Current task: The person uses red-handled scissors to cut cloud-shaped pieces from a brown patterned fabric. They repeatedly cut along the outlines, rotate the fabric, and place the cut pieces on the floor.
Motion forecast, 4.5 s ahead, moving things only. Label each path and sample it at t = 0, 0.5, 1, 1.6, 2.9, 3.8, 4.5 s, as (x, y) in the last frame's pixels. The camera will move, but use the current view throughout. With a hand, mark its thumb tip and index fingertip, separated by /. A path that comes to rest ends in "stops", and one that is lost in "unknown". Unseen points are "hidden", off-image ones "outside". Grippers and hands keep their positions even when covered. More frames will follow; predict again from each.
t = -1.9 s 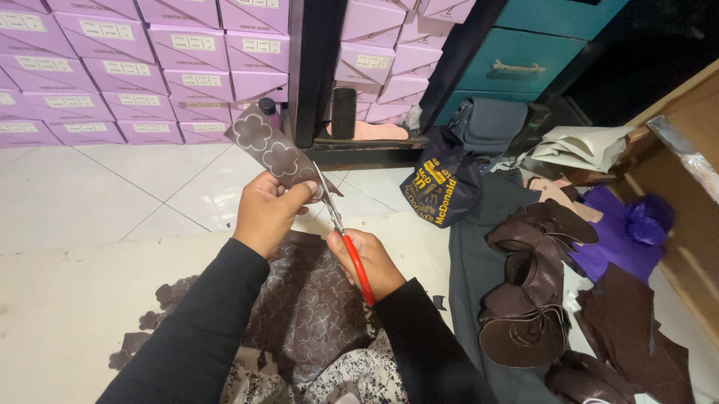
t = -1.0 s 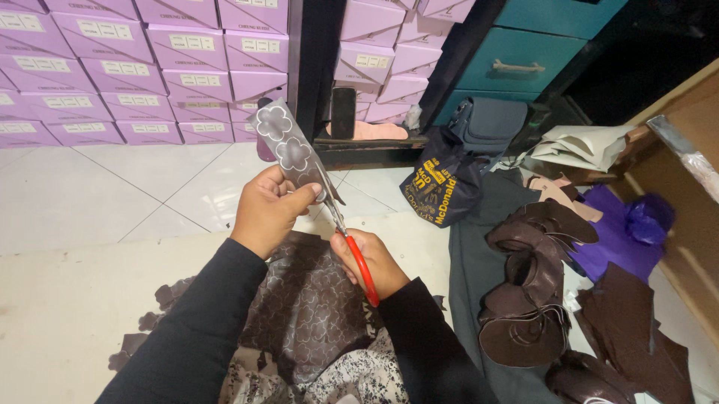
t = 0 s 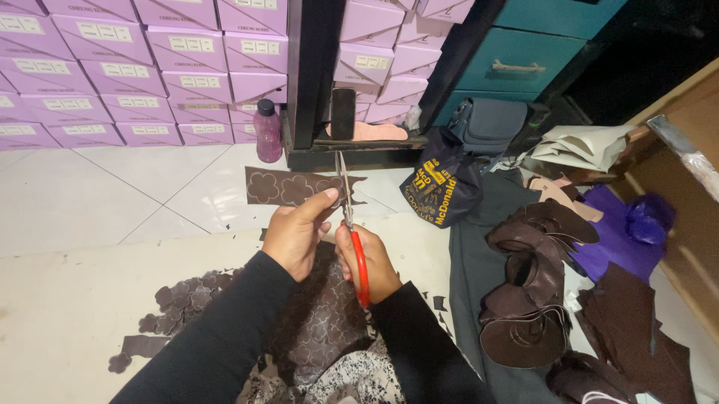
brown fabric strip with cloud outlines: (295, 189) (294, 188) (279, 178) (277, 169) (299, 149) (305, 150) (299, 152)
left hand: (328, 194)/(333, 197) (325, 193)/(329, 194) (317, 190)/(319, 189) (319, 191)/(317, 183) stops
right hand: (341, 228)/(338, 248) (339, 227)/(340, 254) (334, 231)/(336, 256) (337, 233)/(339, 257) (334, 233)/(338, 259) (334, 235)/(336, 257) (327, 239)/(330, 257)

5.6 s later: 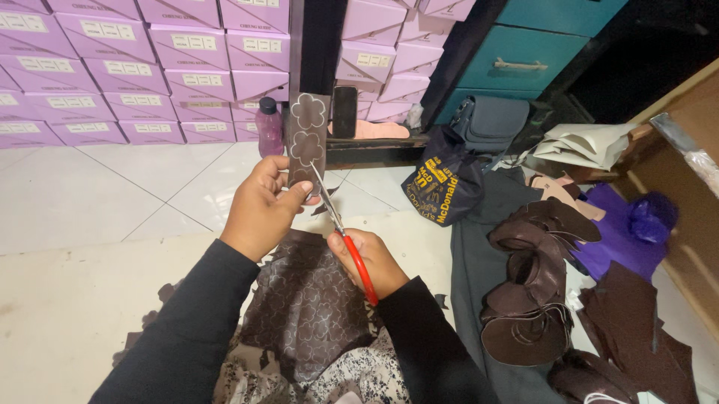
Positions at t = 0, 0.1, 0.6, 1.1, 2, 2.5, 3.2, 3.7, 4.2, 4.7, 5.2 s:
brown fabric strip with cloud outlines: (307, 144) (308, 145) (316, 152) (314, 153) (314, 152) (307, 155) (308, 154) (317, 157) (320, 158) (323, 159) (343, 163)
left hand: (307, 186)/(304, 169) (308, 188)/(303, 170) (307, 193)/(301, 175) (305, 192)/(299, 177) (316, 193)/(315, 185) (324, 191)/(324, 181) (315, 185)/(318, 180) (323, 191)/(322, 189) (314, 188)/(315, 185) (319, 194)/(312, 177) (325, 193)/(324, 197)

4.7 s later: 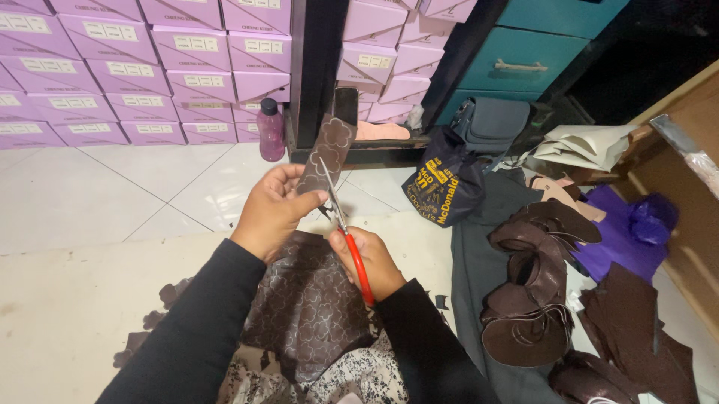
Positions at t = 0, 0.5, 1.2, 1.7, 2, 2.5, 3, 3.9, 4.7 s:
brown fabric strip with cloud outlines: (327, 158) (347, 163) (339, 166) (351, 164) (358, 174) (345, 177) (343, 180) (336, 181) (342, 184)
left hand: (322, 193)/(316, 176) (328, 192)/(328, 197) (317, 190)/(318, 192) (327, 185)/(332, 189) (329, 190)/(331, 197) (318, 186)/(326, 188) (313, 183)/(323, 189) (307, 182)/(320, 187) (318, 187)/(316, 185)

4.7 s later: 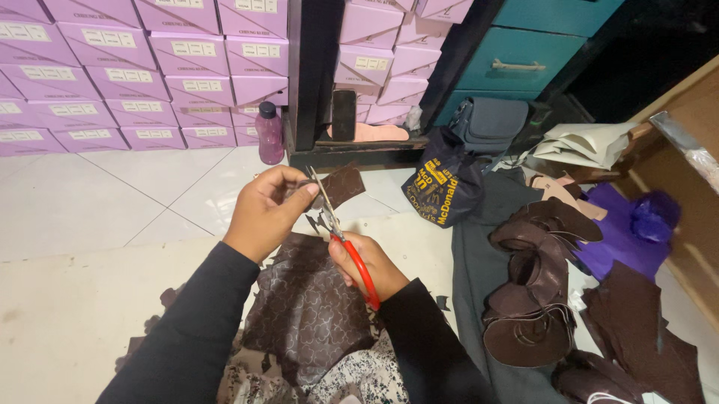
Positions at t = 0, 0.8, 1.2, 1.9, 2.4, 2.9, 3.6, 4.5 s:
brown fabric strip with cloud outlines: (337, 187) (354, 175) (353, 172) (346, 181) (343, 188) (345, 188) (355, 177) (356, 207)
left hand: (313, 191)/(310, 190) (324, 192)/(324, 191) (320, 192)/(320, 189) (316, 194)/(320, 190) (311, 195)/(314, 197) (310, 195)/(314, 198) (323, 192)/(327, 191) (314, 197)/(316, 200)

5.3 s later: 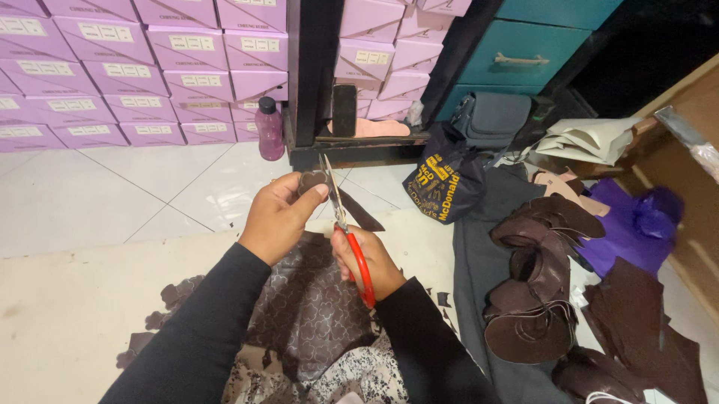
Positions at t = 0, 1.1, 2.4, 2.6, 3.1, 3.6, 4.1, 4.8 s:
red-handled scissors: (347, 231) (344, 232) (350, 230) (347, 228) (347, 229) (346, 231) (357, 223) (363, 217)
brown fabric strip with cloud outlines: (357, 211) (330, 207) (337, 214) (338, 209) (332, 216) (324, 216) (329, 235) (339, 235)
small cloud-shaped brown fabric piece: (313, 184) (307, 180) (319, 195) (320, 191) (320, 195) (310, 198) (319, 217) hidden
left hand: (322, 191)/(327, 191) (312, 183)/(317, 188) (321, 190)/(319, 188) (324, 189)/(319, 183) (320, 189)/(314, 186) (307, 188)/(305, 190) (315, 201)/(314, 205) (247, 224)/(235, 210)
right hand: (335, 232)/(333, 252) (334, 234)/(340, 257) (339, 232)/(340, 254) (336, 231)/(338, 250) (336, 231)/(329, 248) (336, 233)/(343, 258) (328, 238)/(345, 230) (346, 234)/(356, 230)

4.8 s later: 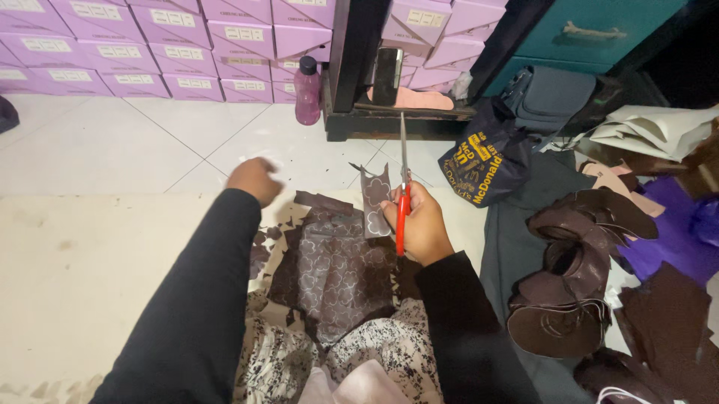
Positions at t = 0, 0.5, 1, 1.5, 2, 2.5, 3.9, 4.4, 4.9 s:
red-handled scissors: (403, 189) (429, 184) (437, 182) (438, 174) (432, 175) (433, 181) (433, 190) (445, 169) (446, 173)
brown fabric strip with cloud outlines: (376, 204) (385, 194) (378, 180) (369, 178) (363, 166) (362, 188) (355, 183) (360, 159) (357, 167)
left hand: (283, 185)/(272, 171) (384, 191)/(392, 183) (367, 173)/(366, 178) (350, 171)/(358, 169) (352, 167)/(357, 170) (343, 197)/(346, 205) (333, 210)/(329, 219) (182, 324)/(184, 312) (334, 287)/(332, 231)
right hand: (384, 204)/(394, 201) (395, 198)/(410, 193) (401, 197)/(416, 193) (399, 191)/(414, 189) (389, 183)/(406, 184) (388, 199)/(408, 197) (386, 204)/(409, 202) (394, 181)/(416, 181) (394, 184)/(416, 184)

